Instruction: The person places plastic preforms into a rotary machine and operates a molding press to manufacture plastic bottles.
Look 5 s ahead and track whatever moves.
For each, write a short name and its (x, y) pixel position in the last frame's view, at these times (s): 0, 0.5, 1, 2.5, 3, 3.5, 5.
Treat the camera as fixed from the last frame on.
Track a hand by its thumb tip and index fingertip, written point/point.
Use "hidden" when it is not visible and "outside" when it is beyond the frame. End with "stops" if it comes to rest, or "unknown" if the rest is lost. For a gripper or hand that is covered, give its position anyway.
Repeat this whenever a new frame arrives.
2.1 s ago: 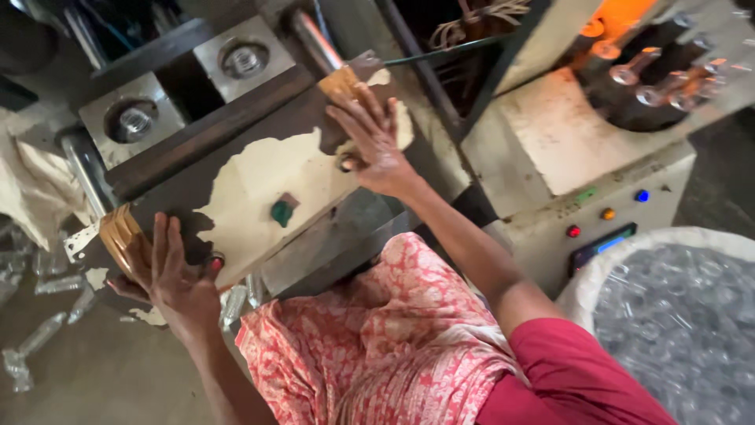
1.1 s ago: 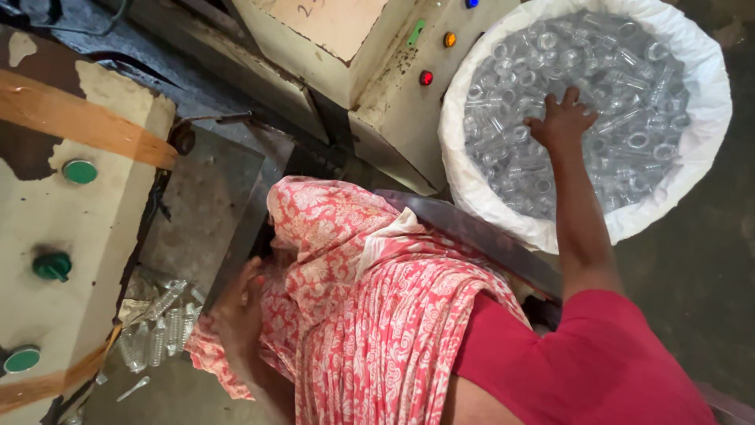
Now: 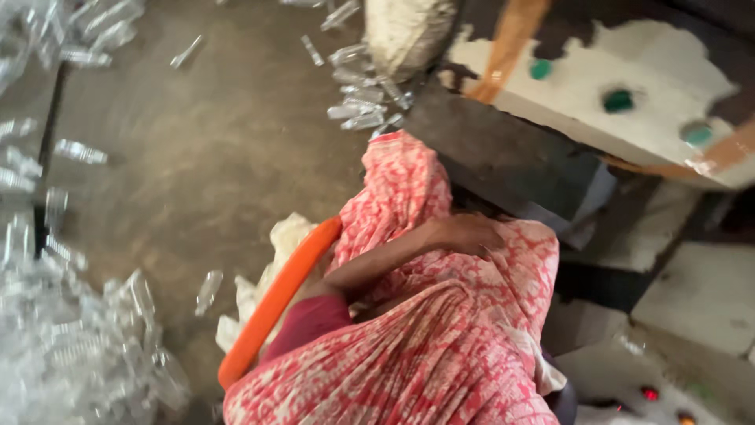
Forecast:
clear plastic preform: hidden (554, 278) (534, 266) (520, 268) (571, 304) (615, 328) outside
clear plastic preform: hidden hidden hidden (505, 286) (546, 282) (588, 278) hidden
left hand: (487, 257)/(503, 247) (541, 288)/(560, 269) (522, 270)/(531, 262) (506, 291)/(543, 262) (562, 307)/(589, 287) (581, 290)/(610, 271) outside
right hand: (602, 333)/(612, 325) (537, 273)/(544, 259) (525, 284)/(525, 272) (518, 267)/(515, 257) (569, 300)/(569, 289) (638, 327)/(625, 324) outside

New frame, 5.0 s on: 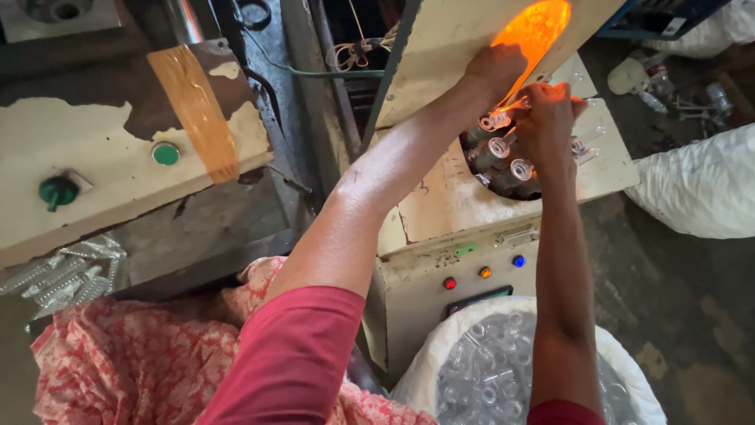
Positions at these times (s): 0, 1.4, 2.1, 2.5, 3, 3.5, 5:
clear plastic preform: hidden hidden hidden hidden (544, 424) (346, 329) (282, 363)
clear plastic preform: hidden hidden hidden hidden hidden (300, 330) (265, 377)
left hand: (512, 66)/(514, 69) (477, 144)/(513, 104) (326, 324)/(338, 312) (284, 341)/(300, 326) (332, 386)/(351, 375) (317, 349)/(328, 311) (273, 387)/(288, 369)
right hand: (515, 111)/(518, 99) (504, 143)/(517, 124) (464, 373)/(496, 358) (491, 389)/(494, 377) outside/(555, 418) (329, 330)/(327, 318) (264, 376)/(268, 362)

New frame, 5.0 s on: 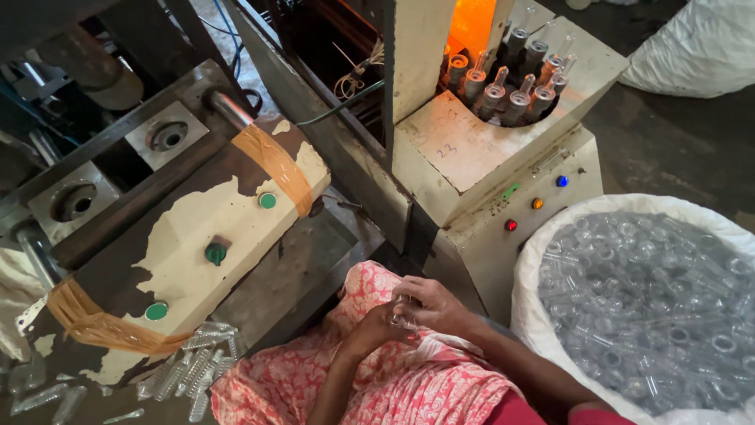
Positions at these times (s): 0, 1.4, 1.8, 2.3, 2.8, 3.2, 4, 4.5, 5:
clear plastic preform: (407, 306) (404, 295) (401, 285) (405, 287) (406, 290) (400, 320) (398, 315) (393, 314) (415, 289)
clear plastic preform: (399, 321) (388, 305) hidden hidden hidden hidden hidden hidden (339, 289)
left hand: (408, 332)/(413, 318) (389, 321)/(384, 289) (391, 323)/(393, 302) (388, 317)/(392, 305) (383, 318)/(376, 295) (402, 335)/(401, 313) (401, 341)/(401, 313) (399, 330)/(400, 307) (345, 291)/(346, 280)
right hand: (399, 311)/(397, 301) (399, 299)/(397, 292) (412, 274)/(407, 274) (413, 277)/(408, 275) (403, 293)/(400, 289) (400, 332)/(393, 322) (396, 329)/(387, 312) (391, 328)/(386, 319) (416, 269)/(410, 269)

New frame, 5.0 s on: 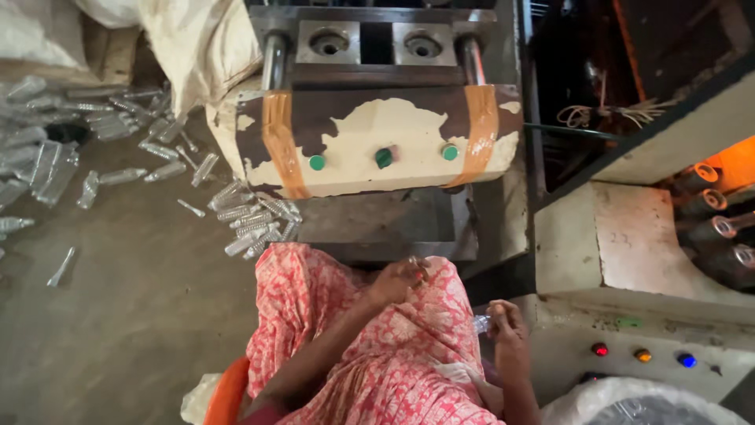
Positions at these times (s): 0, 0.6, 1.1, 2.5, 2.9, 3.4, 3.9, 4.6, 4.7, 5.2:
clear plastic preform: (481, 323) (477, 306) (647, 269) hidden hidden hidden hidden hidden hidden hidden
clear plastic preform: (416, 269) (455, 288) (446, 311) (599, 221) hidden hidden hidden hidden hidden hidden
clear plastic preform: hidden hidden hidden hidden hidden hidden (575, 266) (390, 256) (378, 245) (278, 90)
left hand: (420, 275)/(427, 268) (457, 292)/(463, 286) (446, 308)/(456, 300) (460, 294)/(466, 261) (390, 295)/(397, 278) (434, 295)/(444, 283) (533, 274)/(543, 278) (369, 264)/(376, 258) (357, 257)/(365, 250) (272, 107)/(269, 82)
right hand: (496, 309)/(489, 304) (497, 316)/(493, 309) (651, 285)/(654, 269) (614, 229)/(608, 213) (687, 179)/(691, 171) (693, 179)/(698, 169) (581, 271)/(580, 249) (703, 169)/(714, 164) (706, 158)/(719, 152) (504, 202)/(500, 199)

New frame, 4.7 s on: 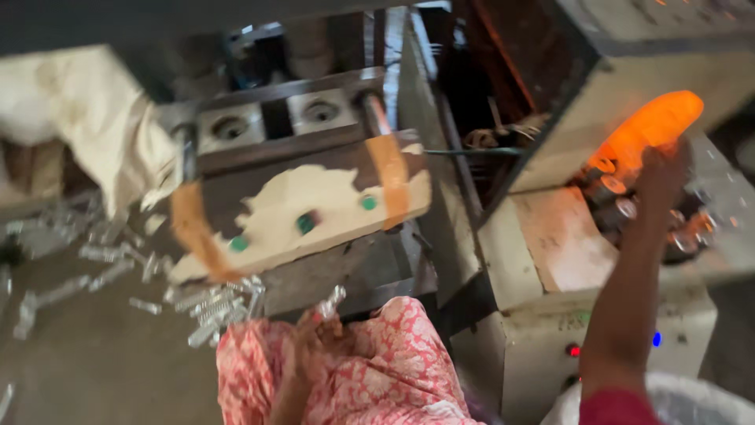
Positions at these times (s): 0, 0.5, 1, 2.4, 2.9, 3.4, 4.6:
clear plastic preform: (332, 302) (211, 172) (234, 110) (215, 131) stops
clear plastic preform: hidden (431, 241) (314, 99) (304, 113) stops
left hand: (315, 317)/(323, 307) (196, 191)/(187, 169) (211, 109)/(216, 98) (239, 232)/(210, 192) (220, 252)/(203, 200) (249, 292)/(222, 266) (302, 358)/(308, 336)
right hand: (610, 161)/(618, 153) (444, 234)/(441, 231) (342, 91)/(340, 78) (364, 201)/(362, 157) (359, 206)/(353, 157) (441, 302)/(446, 275) outside

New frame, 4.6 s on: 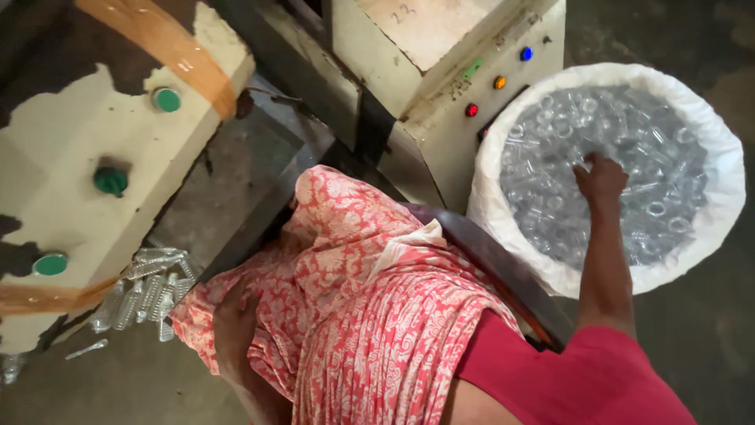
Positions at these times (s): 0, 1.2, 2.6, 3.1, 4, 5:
clear plastic preform: hidden (633, 133) (379, 207) (395, 232) (396, 218) (345, 203)
left hand: (257, 293)/(248, 273) (263, 285)/(257, 266) (380, 210)/(380, 191) (390, 217)/(403, 215) (399, 215)/(402, 206) (366, 205)/(365, 182)
right hand: (573, 165)/(586, 154) (612, 138)/(626, 143) (385, 220)/(371, 194) (497, 188)/(505, 172) (529, 197)/(538, 186) (390, 193)/(381, 197)

